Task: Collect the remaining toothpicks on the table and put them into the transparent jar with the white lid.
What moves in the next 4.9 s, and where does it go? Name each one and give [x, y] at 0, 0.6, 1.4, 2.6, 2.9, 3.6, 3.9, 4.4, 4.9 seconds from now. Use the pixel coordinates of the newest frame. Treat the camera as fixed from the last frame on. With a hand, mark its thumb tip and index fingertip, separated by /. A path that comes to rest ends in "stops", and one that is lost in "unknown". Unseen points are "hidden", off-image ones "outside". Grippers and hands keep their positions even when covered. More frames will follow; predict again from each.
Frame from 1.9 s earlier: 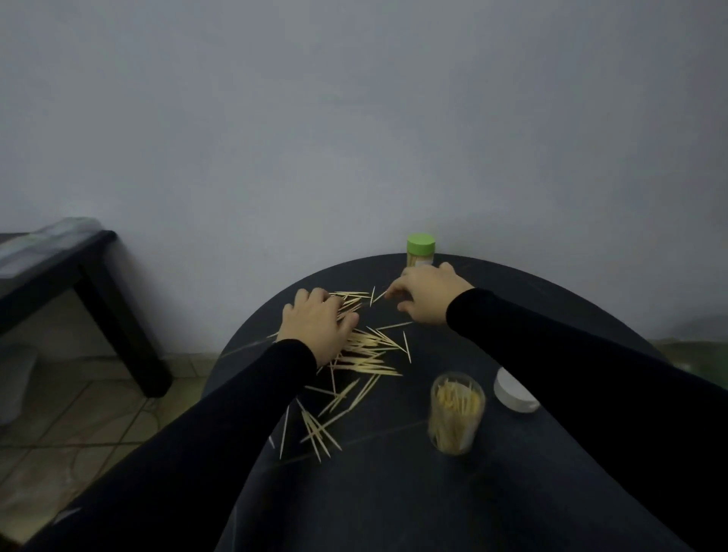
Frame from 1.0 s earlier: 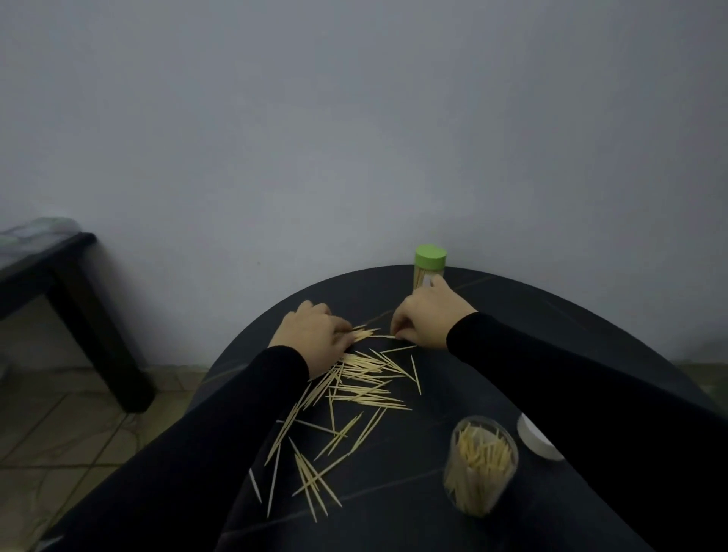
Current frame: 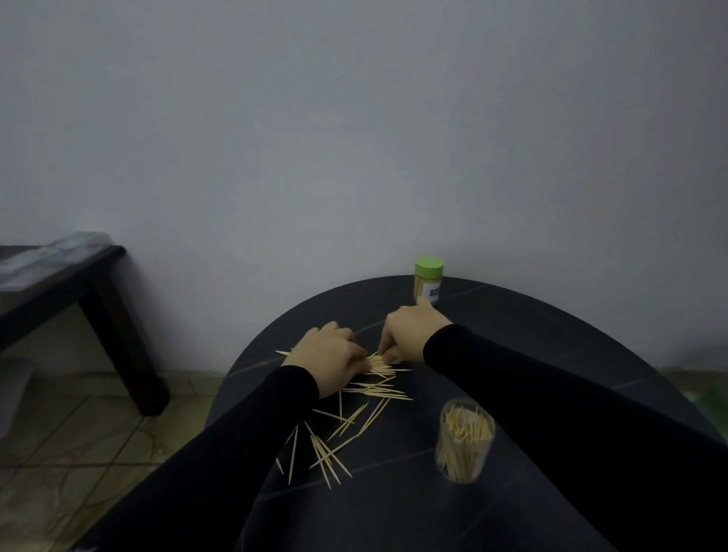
bunch of wooden toothpicks: [375, 364] [387, 363] [414, 358] [471, 410] [472, 411] [465, 416] hidden hidden hidden
left hand: [373, 360]/[373, 347] [380, 356]/[380, 351] [400, 350]/[399, 346] [460, 407]/[467, 383] [474, 400]/[477, 376] [467, 403]/[474, 368] [462, 407]/[466, 360] [424, 369]/[430, 351] [390, 377]/[391, 374]
right hand: [380, 353]/[378, 349] [402, 360]/[397, 349] [439, 347]/[436, 345] [474, 451]/[457, 380] [478, 452]/[452, 386] [463, 445]/[449, 393] [466, 443]/[452, 401] [483, 431]/[457, 383] [452, 373]/[447, 369]

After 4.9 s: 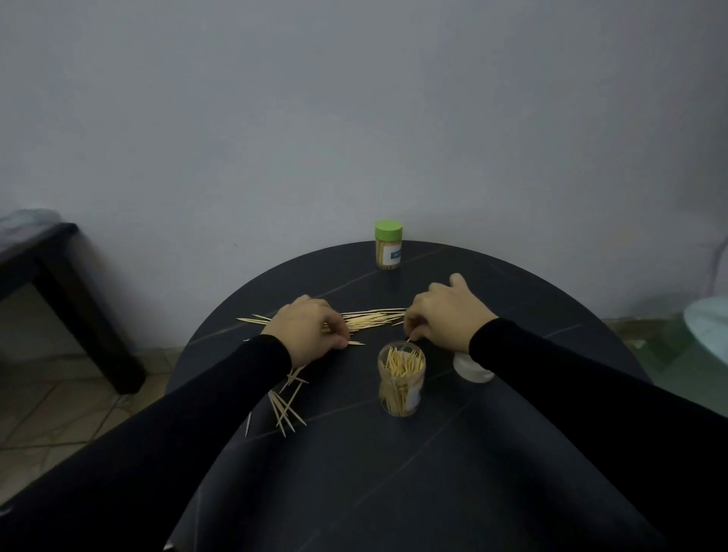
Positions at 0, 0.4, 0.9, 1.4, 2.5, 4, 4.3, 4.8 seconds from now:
bunch of wooden toothpicks: [373, 319] [365, 310] [373, 317] [374, 298] [454, 388] hidden hidden hidden
left hand: [348, 336]/[350, 332] [353, 318]/[353, 312] [366, 311]/[367, 309] [364, 292]/[367, 296] [407, 368]/[413, 336] [355, 340]/[355, 334] [359, 324]/[361, 302] [370, 314]/[368, 310]
right hand: [407, 328]/[403, 326] [377, 315]/[364, 300] [383, 311]/[380, 310] [403, 305]/[402, 305] [405, 378]/[394, 334] [399, 322]/[383, 298] [393, 317]/[379, 301] [393, 314]/[389, 313]

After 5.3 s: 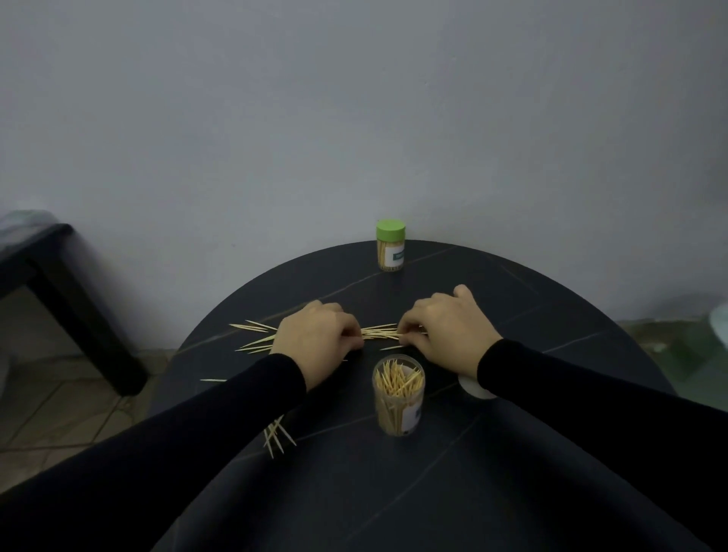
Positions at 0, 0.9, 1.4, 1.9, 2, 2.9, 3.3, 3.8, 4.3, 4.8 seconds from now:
bunch of wooden toothpicks: [380, 331] [419, 311] [401, 376] hidden hidden hidden hidden hidden hidden hidden
bunch of wooden toothpicks: hidden hidden hidden hidden hidden [366, 333] [374, 336] [368, 328] [374, 293] [388, 353]
bunch of wooden toothpicks: hidden hidden hidden hidden hidden [401, 335] [394, 337] [401, 325] [416, 292] [396, 353]
left hand: [366, 329]/[364, 327] [394, 368]/[397, 357] [405, 373]/[415, 356] [414, 377]/[418, 353] [397, 386]/[403, 367] [369, 328]/[372, 301] [373, 327]/[375, 320] [363, 317]/[364, 316] [374, 299]/[381, 301] [389, 367]/[393, 357]
right hand: [395, 328]/[391, 322] [407, 333]/[403, 328] [405, 417]/[390, 357] [395, 412]/[388, 372] [398, 412]/[385, 367] [416, 352]/[404, 329] [395, 327]/[390, 323] [408, 319]/[407, 316] [411, 282]/[402, 282] [391, 350]/[378, 349]

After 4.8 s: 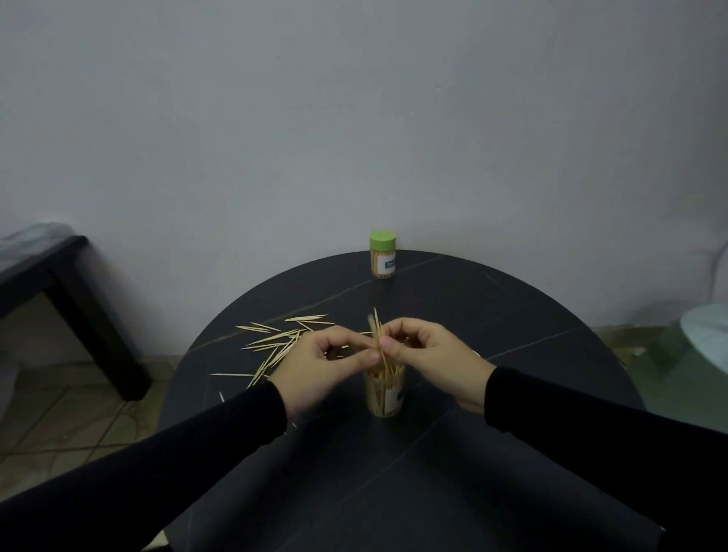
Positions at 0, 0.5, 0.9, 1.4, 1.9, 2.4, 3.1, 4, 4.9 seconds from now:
bunch of wooden toothpicks: [377, 345] [380, 359] [381, 366] [390, 360] [385, 356] [381, 366] hidden hidden hidden
bunch of wooden toothpicks: [383, 345] [390, 359] [389, 366] hidden hidden hidden hidden hidden hidden
bunch of wooden toothpicks: hidden hidden hidden hidden hidden hidden hidden [338, 341] [363, 332]
left hand: [377, 356]/[381, 348] [381, 352]/[390, 341] [375, 374]/[386, 348] [394, 345]/[403, 336] [405, 349]/[402, 331] [375, 359]/[381, 353] [362, 353]/[381, 330] [323, 318]/[313, 296] [352, 325]/[358, 320]
right hand: [379, 342]/[368, 342] [389, 379]/[382, 341] [389, 394]/[376, 351] [385, 391]/[376, 360] [383, 391]/[376, 364] [384, 391]/[366, 354] [397, 390]/[374, 342] [344, 335]/[348, 317] [373, 325]/[373, 321]

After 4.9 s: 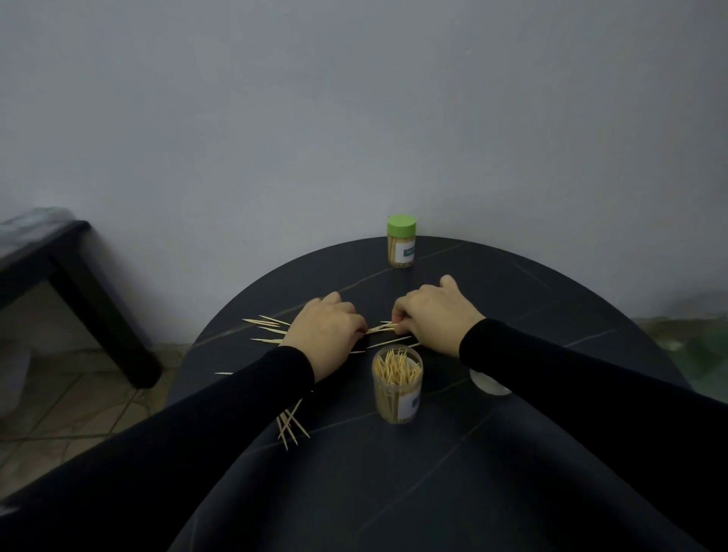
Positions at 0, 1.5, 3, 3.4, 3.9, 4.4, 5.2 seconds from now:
transparent toothpick jar: [397, 386] [397, 386] [419, 385] [444, 364] stops
bunch of wooden toothpicks: [381, 328] [400, 364] [417, 359] hidden hidden hidden hidden
bunch of wooden toothpicks: hidden hidden [409, 327] [409, 327] [411, 320] [413, 314] [431, 314]
left hand: [370, 320]/[375, 315] [397, 359]/[397, 350] [400, 343]/[409, 309] [414, 332]/[409, 293] [420, 319]/[417, 311] [405, 305]/[408, 310] [434, 314]/[435, 317]
right hand: [392, 321]/[392, 316] [399, 362]/[401, 347] [416, 388]/[416, 348] [429, 367]/[441, 338] [435, 367]/[447, 337] [432, 364]/[443, 335] [424, 365]/[434, 337]

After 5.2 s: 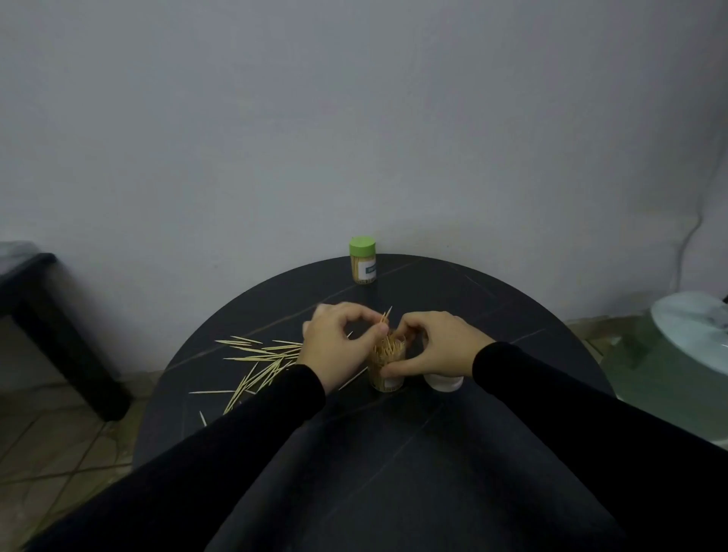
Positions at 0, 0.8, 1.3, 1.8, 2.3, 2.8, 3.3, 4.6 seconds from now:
bunch of wooden toothpicks: [382, 323] [391, 346] hidden hidden hidden hidden hidden hidden
bunch of wooden toothpicks: hidden hidden [347, 348] [359, 344] [358, 322] [356, 296] [377, 341] hidden
left hand: [387, 324]/[387, 326] [384, 360]/[393, 332] [361, 367]/[349, 328] [362, 331]/[357, 331] [358, 335]/[355, 336] [354, 294]/[362, 298] [363, 349]/[386, 307] [201, 432]/[226, 399]
right hand: [380, 369]/[390, 344] [380, 369]/[392, 346] [380, 369]/[392, 343] [382, 370]/[392, 343] [381, 369]/[393, 343] [381, 367]/[391, 343] [374, 370]/[383, 344] [233, 453]/[252, 409]

